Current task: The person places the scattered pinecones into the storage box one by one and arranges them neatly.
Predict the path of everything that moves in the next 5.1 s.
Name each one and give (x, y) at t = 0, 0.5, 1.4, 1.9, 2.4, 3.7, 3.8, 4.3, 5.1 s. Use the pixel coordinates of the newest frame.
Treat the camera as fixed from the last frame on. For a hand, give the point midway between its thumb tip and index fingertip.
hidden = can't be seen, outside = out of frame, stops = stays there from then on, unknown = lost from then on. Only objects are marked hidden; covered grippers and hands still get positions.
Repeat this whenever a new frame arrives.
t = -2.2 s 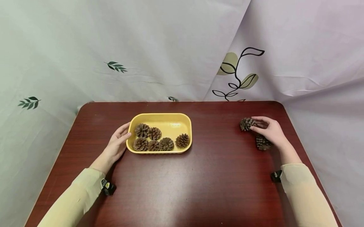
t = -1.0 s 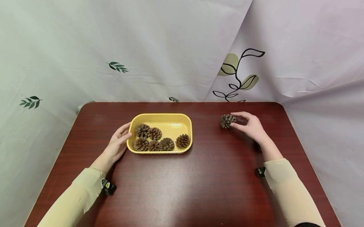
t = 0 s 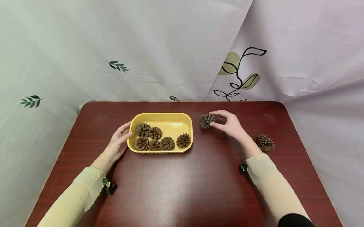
brown pinecone: (208, 120) (198, 121) (184, 121) (174, 126) (172, 127) (168, 129) stops
right hand: (207, 119) (197, 119) (182, 119) (171, 124) (167, 126) (163, 127) (163, 127) (168, 124) (196, 123)

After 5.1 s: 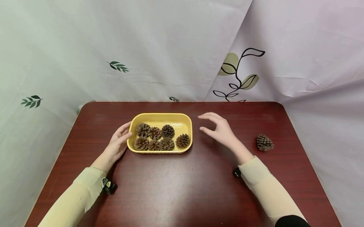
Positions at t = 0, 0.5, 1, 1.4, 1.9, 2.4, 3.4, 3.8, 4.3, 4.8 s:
brown pinecone: (264, 143) (264, 143) (264, 143) (264, 143) (264, 143) (264, 143) (263, 141) (262, 141) (258, 138) (250, 134)
right hand: (196, 123) (212, 124) (227, 125) (239, 126) (251, 129) (258, 132) (260, 138) (258, 138) (255, 137) (247, 132)

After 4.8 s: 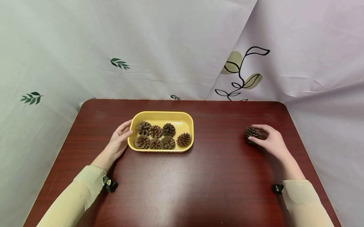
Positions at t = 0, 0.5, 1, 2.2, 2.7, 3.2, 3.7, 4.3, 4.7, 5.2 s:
brown pinecone: (253, 135) (241, 132) (232, 129) (211, 122) (202, 119) (189, 120) (184, 121) (182, 122) stops
right hand: (248, 132) (238, 129) (229, 127) (207, 121) (196, 118) (185, 118) (178, 120) (174, 122) (172, 124) (172, 124)

